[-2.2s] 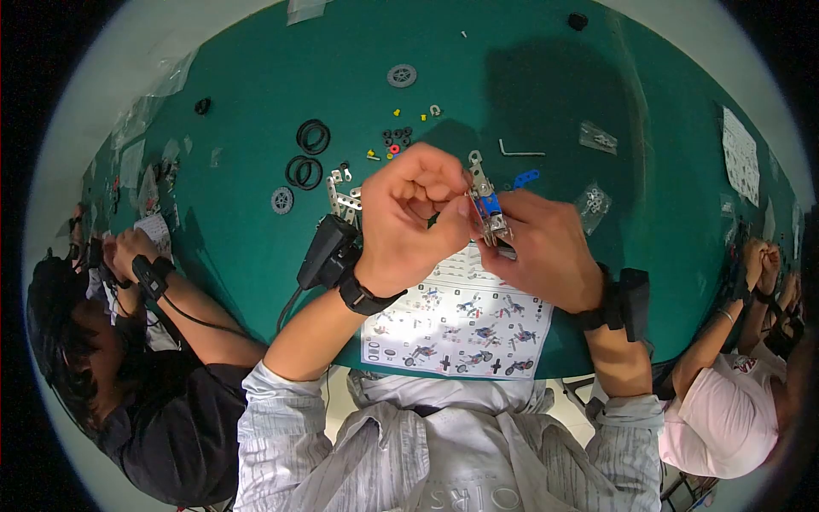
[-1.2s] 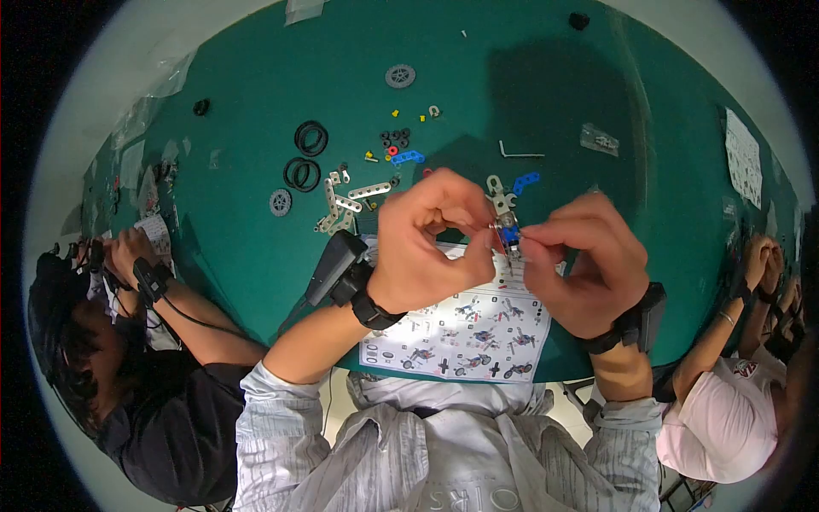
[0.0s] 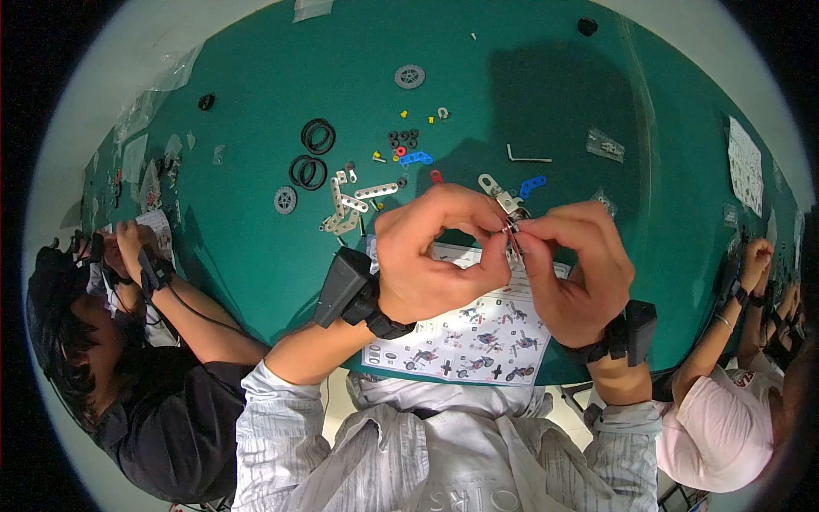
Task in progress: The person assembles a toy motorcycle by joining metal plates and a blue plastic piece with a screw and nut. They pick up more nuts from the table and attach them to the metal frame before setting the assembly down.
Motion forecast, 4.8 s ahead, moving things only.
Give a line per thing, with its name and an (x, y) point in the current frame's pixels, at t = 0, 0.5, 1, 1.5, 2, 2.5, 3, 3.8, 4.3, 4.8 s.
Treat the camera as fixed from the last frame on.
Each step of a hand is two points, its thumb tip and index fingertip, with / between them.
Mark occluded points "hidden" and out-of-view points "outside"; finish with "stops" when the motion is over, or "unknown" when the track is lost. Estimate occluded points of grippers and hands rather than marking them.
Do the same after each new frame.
metal motorcycle frame assembly with blue and red pieces: (511, 223) (518, 221) (522, 220) (525, 221) (525, 220) (523, 219) (523, 227) (498, 204) stops
small clear plastic bag for nuts: (604, 201) (604, 201) (604, 201) (604, 201) (604, 201) (604, 201) (604, 201) (604, 201) (600, 214) (597, 224)
left hand: (501, 238)/(489, 217) (502, 239)/(496, 221) (505, 243)/(499, 225) (504, 242)/(495, 219) (504, 242)/(508, 223) (502, 238)/(507, 222) (507, 244)/(509, 221) (474, 203)/(473, 178) stops
right hand: (518, 236)/(530, 223) (522, 237)/(537, 221) (527, 237)/(540, 222) (531, 240)/(542, 226) (531, 241)/(543, 228) (533, 237)/(540, 221) (535, 236)/(543, 224) (650, 169)/(651, 161) (583, 203)/(582, 188) (606, 217)/(607, 195)

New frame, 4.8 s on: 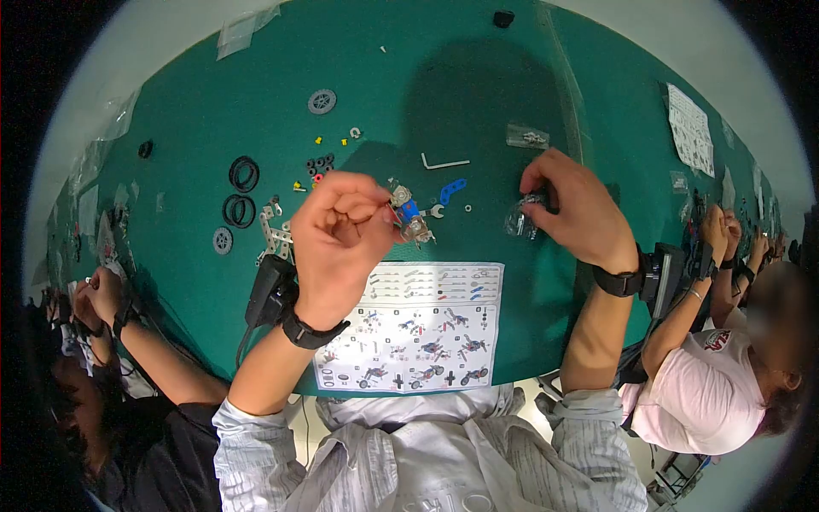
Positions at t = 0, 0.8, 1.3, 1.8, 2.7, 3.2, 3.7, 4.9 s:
metal motorcycle frame assembly with blue and red pieces: (408, 212) (409, 214) (409, 214) (411, 215) (413, 215) (414, 216) (415, 217) (484, 313)
small clear plastic bag for nuts: (523, 218) (511, 192) (534, 173) (543, 182) hidden hidden hidden hidden
left hand: (387, 219)/(380, 195) (387, 220)/(383, 197) (386, 219)/(383, 197) (390, 213)/(387, 199) (390, 223)/(385, 198) (392, 219)/(387, 200) (391, 218)/(388, 201) (466, 320)/(469, 295)
right hand: (533, 208)/(532, 186) (535, 179)/(535, 161) (553, 165)/(556, 156) (564, 162)/(563, 150) (521, 180)/(517, 173) (514, 177)/(512, 171) (511, 181)/(513, 177) (506, 178)/(511, 169)

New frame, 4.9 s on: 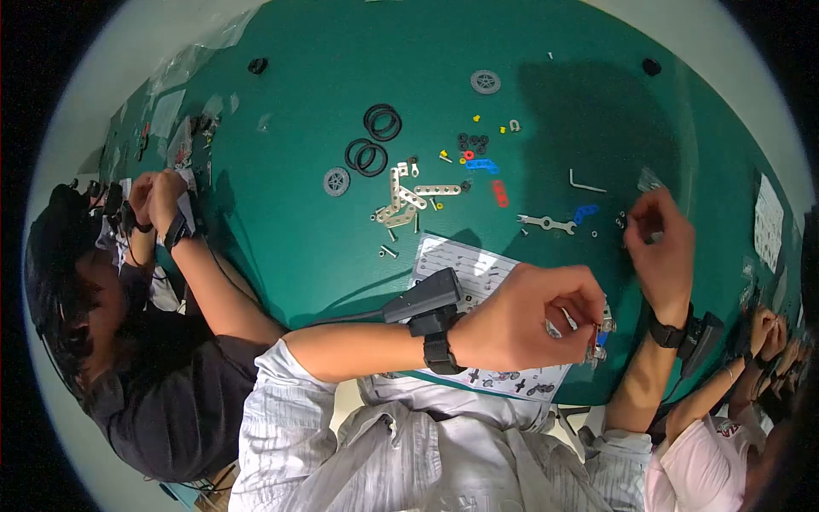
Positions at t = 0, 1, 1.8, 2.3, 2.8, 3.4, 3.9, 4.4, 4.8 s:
metal motorcycle frame assembly with blue and red pieces: (601, 337) (597, 333) (598, 331) (599, 318) (579, 240) (583, 254) stops
left hand: (583, 338)/(594, 317) (583, 332)/(586, 316) (584, 333)/(587, 315) (583, 315)/(587, 298) (560, 236)/(564, 216) (564, 252)/(569, 229) stops

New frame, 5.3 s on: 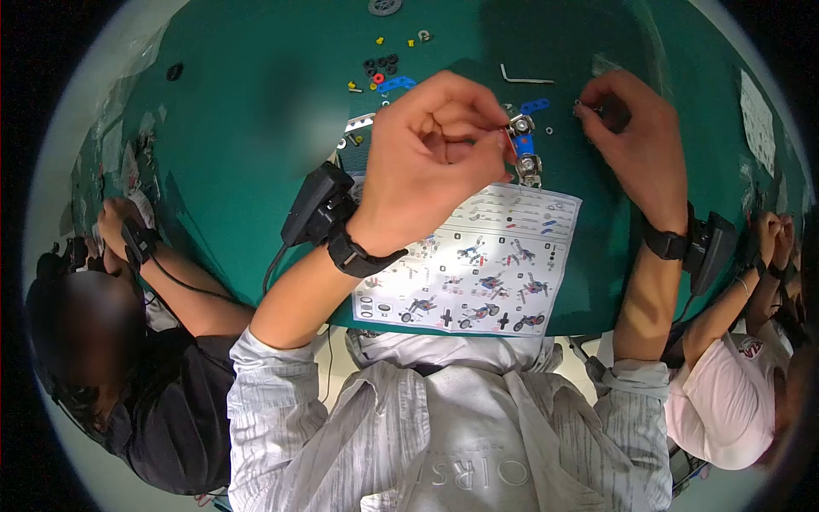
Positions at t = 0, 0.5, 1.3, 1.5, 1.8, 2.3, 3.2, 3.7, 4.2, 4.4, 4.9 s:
metal motorcycle frame assembly with blue and red pieces: (523, 146) (524, 146) (522, 145) (522, 144) (523, 144) (523, 143) (524, 146) (524, 147) (524, 143) (522, 138) (514, 122)
left hand: (499, 147)/(499, 118) (502, 147)/(497, 117) (501, 145)/(498, 117) (499, 144)/(498, 115) (500, 146)/(498, 115) (499, 147)/(497, 116) (502, 147)/(499, 120) (499, 147)/(500, 117) (503, 151)/(502, 123) (500, 150)/(498, 118) (491, 136)/(484, 104)
right hand: (587, 111)/(592, 98) (586, 110)/(593, 99) (585, 109)/(593, 97) (585, 108)/(592, 96) (583, 109)/(591, 97) (581, 108)/(591, 98) (581, 108)/(591, 100) (579, 107)/(588, 99) (553, 132)/(550, 120) (553, 137)/(548, 123) (537, 174)/(526, 96)

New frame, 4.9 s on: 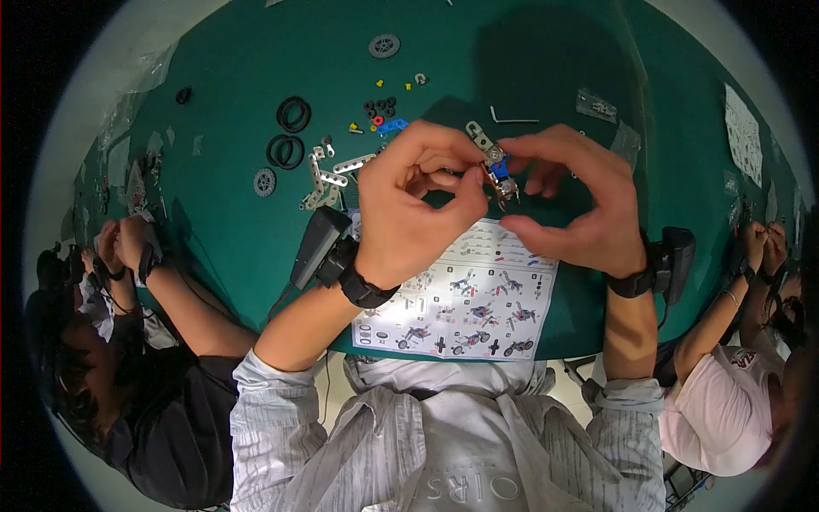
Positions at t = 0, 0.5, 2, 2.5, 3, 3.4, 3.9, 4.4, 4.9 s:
metal motorcycle frame assembly with blue and red pieces: (498, 168) (506, 160) (513, 207) (520, 209) (527, 207) (520, 216) (516, 221) (528, 215) (525, 211)
left hand: (478, 180)/(472, 152) (477, 178)/(472, 149) (492, 233)/(484, 188) (494, 230)/(494, 190) (489, 230)/(501, 186) (494, 228)/(491, 192) (486, 229)/(489, 201) (504, 238)/(512, 191) (504, 232)/(494, 202)
right hand: (519, 213)/(508, 145) (524, 187)/(506, 139) (522, 225)/(521, 184) (531, 220)/(534, 201) (531, 226)/(540, 209) (519, 239)/(539, 228) (519, 245)/(531, 230) (527, 243)/(546, 225) (527, 235)/(544, 221)

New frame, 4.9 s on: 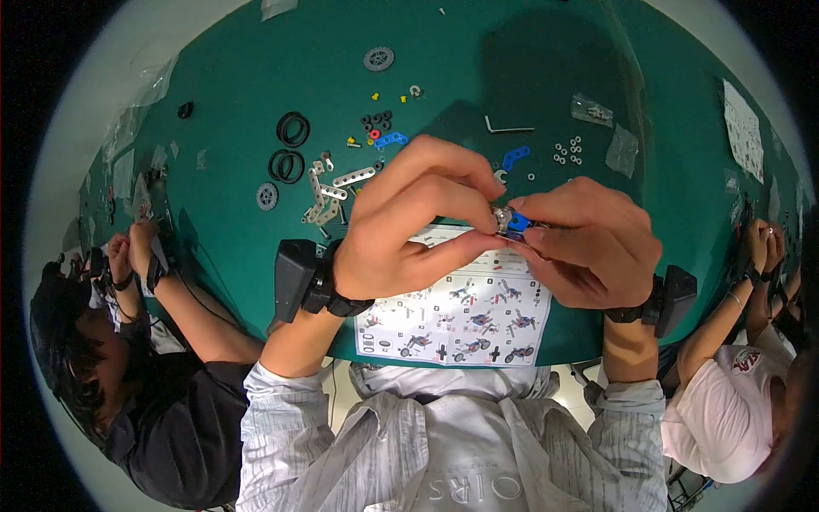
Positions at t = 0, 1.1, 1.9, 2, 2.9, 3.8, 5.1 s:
metal motorcycle frame assembly with blue and red pieces: (516, 223) (507, 213) (509, 224) (510, 229) (523, 262) (509, 205) (497, 185)
left hand: (497, 244)/(485, 216) (478, 228)/(474, 210) (477, 238)/(475, 226) (479, 244)/(476, 232) (497, 284)/(497, 268) (478, 225)/(471, 204) (476, 208)/(469, 180)
right hand: (519, 246)/(534, 233) (528, 224)/(519, 195) (529, 241)/(523, 206) (530, 245)/(525, 211) (541, 275)/(532, 245) (521, 225)/(518, 186) (526, 199)/(523, 182)

